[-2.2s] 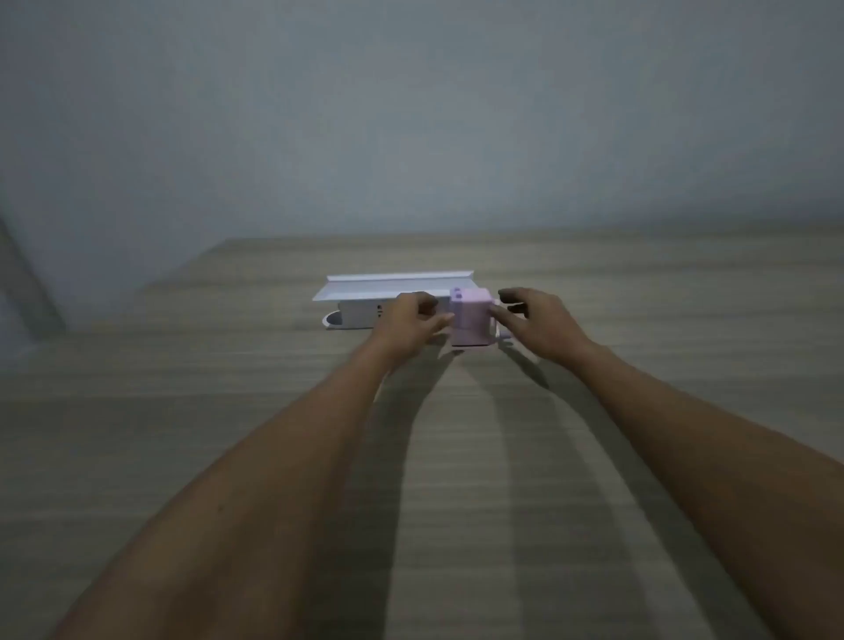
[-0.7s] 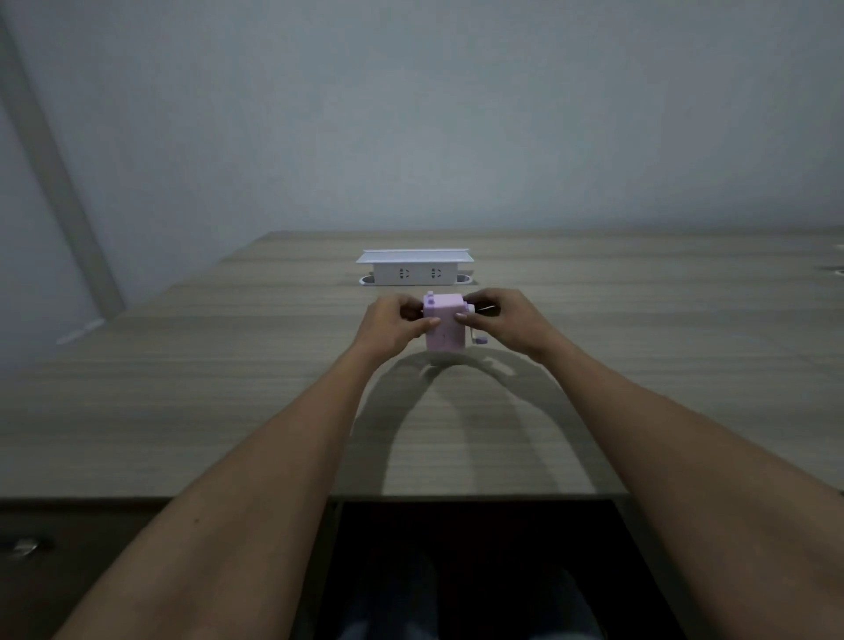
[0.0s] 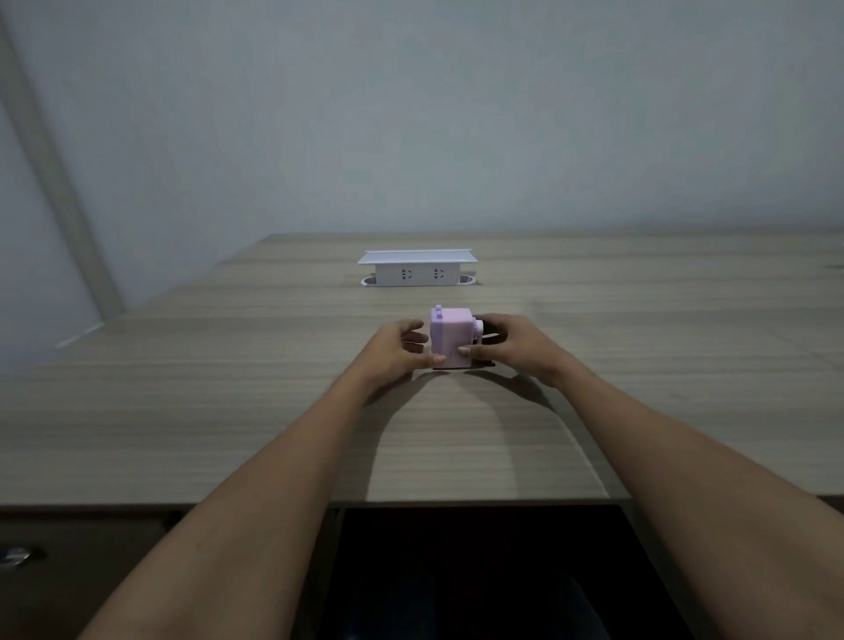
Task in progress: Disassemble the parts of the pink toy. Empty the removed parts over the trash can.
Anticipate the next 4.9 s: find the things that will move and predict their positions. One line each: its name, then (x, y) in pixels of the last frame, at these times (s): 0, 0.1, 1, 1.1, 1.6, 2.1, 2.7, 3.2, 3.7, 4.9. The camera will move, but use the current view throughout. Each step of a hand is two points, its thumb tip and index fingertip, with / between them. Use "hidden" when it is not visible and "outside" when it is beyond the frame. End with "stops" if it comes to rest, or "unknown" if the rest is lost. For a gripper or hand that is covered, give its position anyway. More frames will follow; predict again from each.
small translucent pink drawer: hidden hidden (388, 314) (398, 296) (492, 248) (728, 279) outside outside outside outside
left hand: (447, 364)/(421, 328) (443, 368)/(429, 335) (376, 331)/(374, 308) (387, 312)/(385, 288) (479, 266)/(469, 237) (712, 301)/(688, 268) outside outside outside outside
right hand: (466, 353)/(462, 325) (465, 356)/(461, 331) (460, 329)/(465, 299) (459, 308)/(464, 279) (512, 268)/(508, 244) (764, 304)/(746, 274) outside outside outside outside

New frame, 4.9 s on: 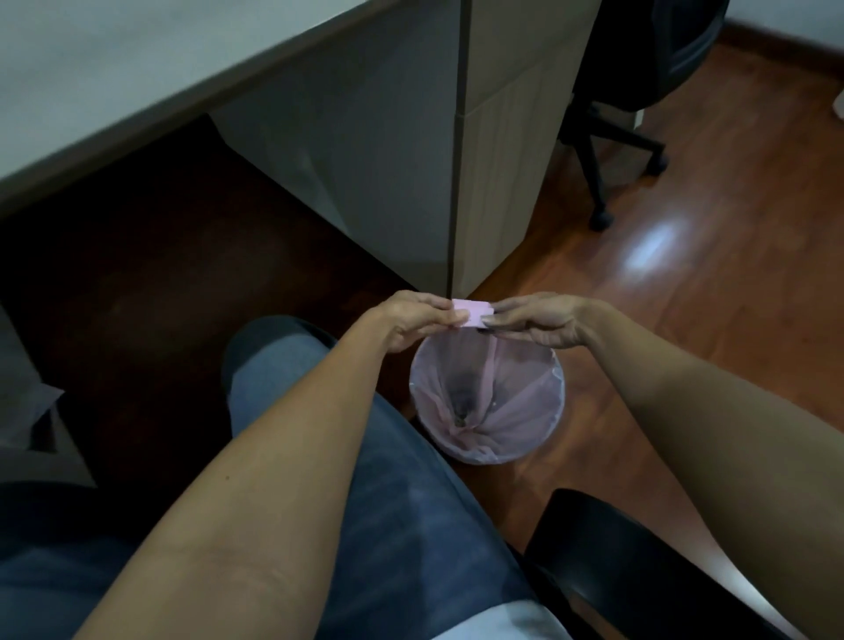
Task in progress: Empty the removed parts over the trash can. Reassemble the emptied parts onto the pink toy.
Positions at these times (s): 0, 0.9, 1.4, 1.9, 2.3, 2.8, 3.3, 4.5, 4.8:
small translucent pink drawer: (472, 313) (480, 34) outside outside outside outside outside hidden hidden
left hand: (460, 322)/(454, 316) (458, 82)/(447, 37) outside unknown
right hand: (488, 324)/(479, 315) (511, 94)/(494, 39) outside outside outside outside outside outside outside

